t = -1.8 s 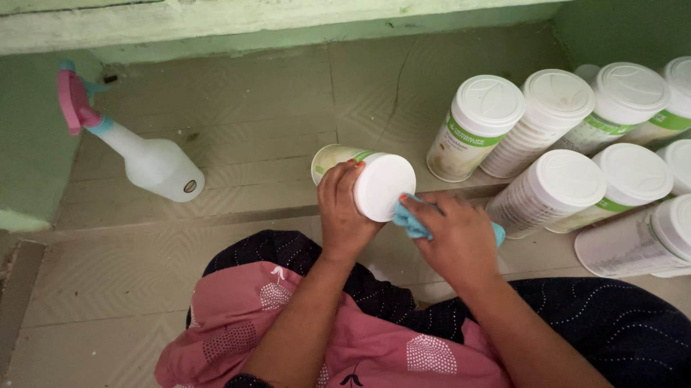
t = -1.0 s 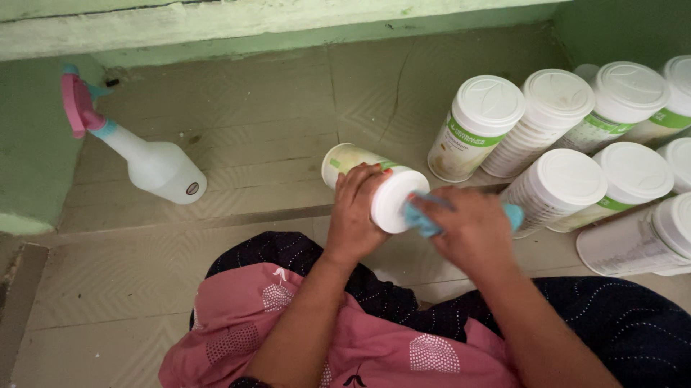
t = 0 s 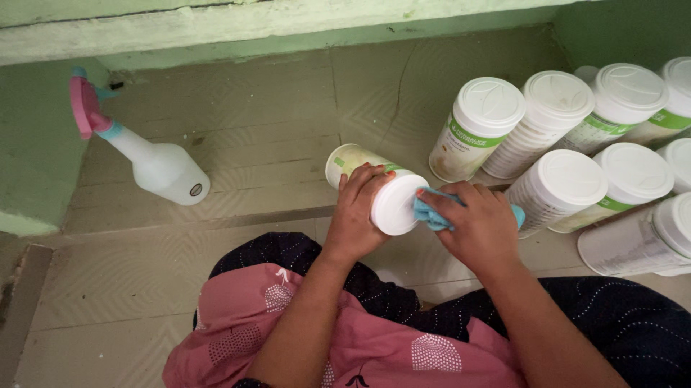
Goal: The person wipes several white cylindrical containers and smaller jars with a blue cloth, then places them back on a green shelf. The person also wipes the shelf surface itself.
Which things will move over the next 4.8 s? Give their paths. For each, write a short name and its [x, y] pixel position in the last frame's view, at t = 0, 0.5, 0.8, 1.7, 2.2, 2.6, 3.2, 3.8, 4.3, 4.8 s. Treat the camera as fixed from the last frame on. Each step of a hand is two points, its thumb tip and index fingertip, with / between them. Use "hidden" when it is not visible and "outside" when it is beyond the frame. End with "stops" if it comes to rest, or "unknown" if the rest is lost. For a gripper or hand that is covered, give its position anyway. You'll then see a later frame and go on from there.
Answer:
blue cloth: [435, 210] [430, 214] [417, 229] [426, 217] [420, 223] [414, 230] [421, 222] [418, 225] [439, 207] [422, 230]
left hand: [401, 220]/[389, 176] [402, 221]/[389, 175] [400, 223]/[391, 178] [401, 225]/[388, 174] [401, 223]/[399, 181] [399, 222]/[391, 178] [403, 225]/[397, 179] [403, 222]/[401, 181] [402, 227]/[401, 185] [400, 219]/[380, 173]
right hand: [436, 225]/[420, 194] [430, 226]/[416, 194] [419, 241]/[400, 214] [420, 226]/[412, 198] [422, 237]/[405, 207] [418, 244]/[398, 217] [419, 236]/[405, 205] [412, 235]/[411, 206] [433, 216]/[438, 193] [417, 245]/[414, 217]

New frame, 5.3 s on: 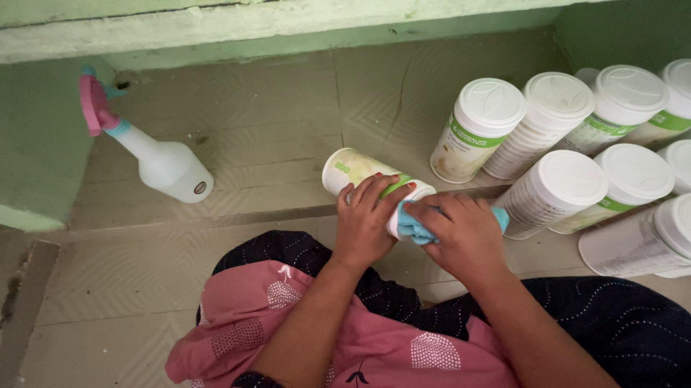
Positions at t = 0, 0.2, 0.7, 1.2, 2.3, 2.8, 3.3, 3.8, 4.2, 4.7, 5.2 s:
white canister with green-banded label: [377, 191] [375, 192] [375, 191] [378, 191] [377, 187] [392, 211] [384, 217] [387, 228] [399, 237] [393, 230] [384, 220]
blue cloth: [419, 223] [434, 209] [448, 201] [417, 227] [402, 240] [452, 201] [389, 213] [404, 195] [434, 211] [416, 200] [381, 225]
left hand: [404, 223]/[409, 186] [403, 223]/[410, 187] [402, 226]/[404, 184] [403, 223]/[406, 185] [395, 213]/[382, 166] [392, 205]/[362, 175] [341, 197]/[369, 185] [359, 200]/[366, 189] [379, 215]/[392, 198] [370, 207]/[381, 191] [346, 196]/[365, 185]
right hand: [420, 235]/[410, 210] [429, 218]/[423, 191] [441, 211]/[442, 187] [416, 237]/[402, 210] [404, 253]/[383, 229] [438, 191]/[476, 170] [377, 246]/[358, 213] [385, 222]/[391, 185] [425, 195]/[418, 162] [412, 215]/[404, 182] [378, 252]/[359, 235]

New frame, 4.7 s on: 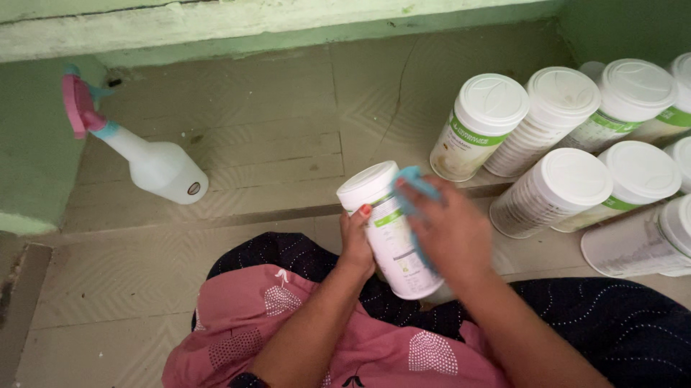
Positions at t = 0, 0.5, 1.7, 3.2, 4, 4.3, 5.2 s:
white canister with green-banded label: [391, 231] [382, 220] [332, 198] [402, 215] [378, 178] [392, 198] [382, 199]
blue cloth: [416, 200] [379, 226] [390, 222] [461, 183] [412, 204] [455, 186] [417, 198]
left hand: [368, 207]/[379, 190] [343, 195]/[363, 184] [289, 182]/[303, 169] [386, 212]/[397, 207] [343, 182]/[384, 183] [352, 192]/[404, 196] [352, 190]/[380, 195]
right hand: [412, 216]/[403, 182] [376, 254]/[356, 237] [398, 244]/[373, 231] [458, 196]/[448, 165] [416, 234]/[396, 208] [450, 203]/[444, 175] [409, 223]/[412, 203]

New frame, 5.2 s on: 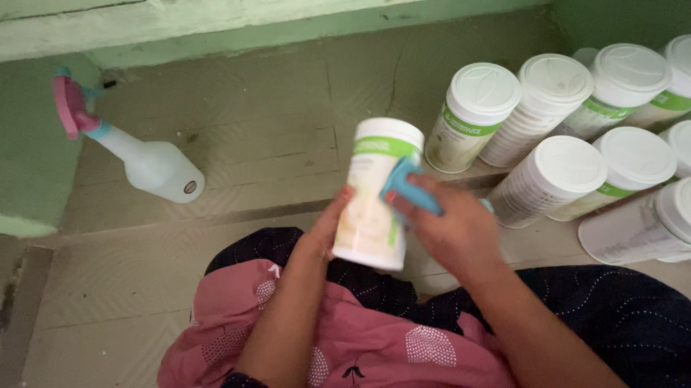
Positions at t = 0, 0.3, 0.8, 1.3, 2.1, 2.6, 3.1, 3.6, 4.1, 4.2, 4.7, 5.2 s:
white canister with green-banded label: [378, 194] [384, 207] [379, 216] [362, 177] [352, 174] [381, 191] [388, 210] [384, 199] [355, 176] [370, 181] [342, 169] [389, 193]
blue cloth: [409, 190] [422, 177] [439, 180] [385, 215] [390, 215] [412, 189] [443, 178] [415, 194] [389, 216] [396, 210] [395, 206] [443, 189]
left hand: [347, 185]/[376, 190] [365, 199]/[384, 199] [354, 195]/[391, 198] [329, 177]/[365, 175] [337, 179]/[366, 176] [351, 184]/[380, 186] [370, 206]/[392, 208] [364, 198]/[385, 199] [328, 184]/[363, 178] [346, 189]/[373, 189] [319, 178]/[355, 169] [354, 191]/[388, 194]
right hand: [403, 215]/[404, 195] [424, 200]/[402, 177] [432, 199]/[425, 167] [391, 248]/[367, 225] [392, 243]/[371, 226] [414, 224]/[395, 192] [436, 192]/[431, 158] [416, 226]/[398, 195] [398, 247]/[372, 225] [401, 238]/[379, 217] [404, 234]/[380, 205] [440, 192]/[435, 152]

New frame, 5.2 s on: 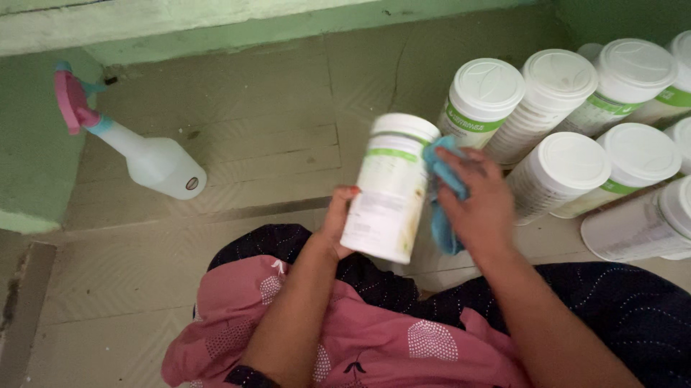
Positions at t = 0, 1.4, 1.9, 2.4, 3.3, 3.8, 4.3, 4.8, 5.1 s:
white canister with green-banded label: [390, 189] [352, 161] [451, 192] [499, 186] [514, 191] stops
blue cloth: [445, 185] [433, 228] [668, 136] [647, 150] [558, 199] [500, 144] [623, 39] outside outside
left hand: [354, 187]/[389, 190] [381, 189]/[368, 167] [455, 240]/[424, 181] [517, 234]/[472, 170] [575, 271]/[552, 188] [487, 212]/[495, 188] [486, 207]/[518, 183] outside outside
right hand: [442, 188]/[438, 147] [419, 202]/[431, 168] outside outside/[676, 107] [575, 178]/[556, 154] [504, 157]/[517, 115] outside outside outside

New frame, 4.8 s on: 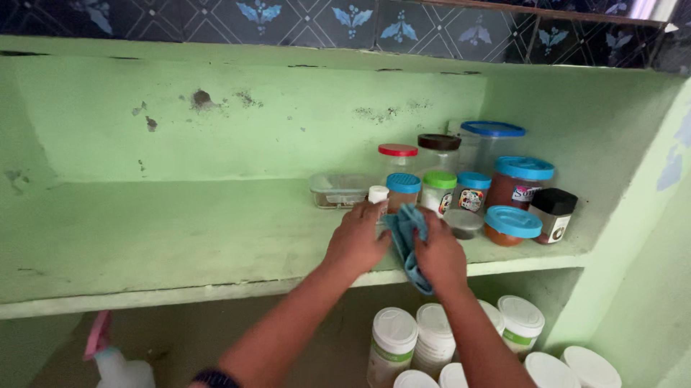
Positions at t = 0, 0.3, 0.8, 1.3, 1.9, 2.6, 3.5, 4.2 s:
blue cloth: [408, 242] [409, 245] [412, 240] [424, 274] outside outside outside outside
small white pill bottle: [378, 203] [381, 198] [382, 219] [376, 368] outside outside outside outside
left hand: [388, 231]/[382, 202] [390, 208]/[377, 183] [390, 229]/[379, 196] outside/[377, 351] outside outside outside outside
right hand: [414, 235]/[420, 209] [414, 239]/[419, 217] [394, 242]/[420, 223] [420, 280]/[433, 261] outside outside outside outside

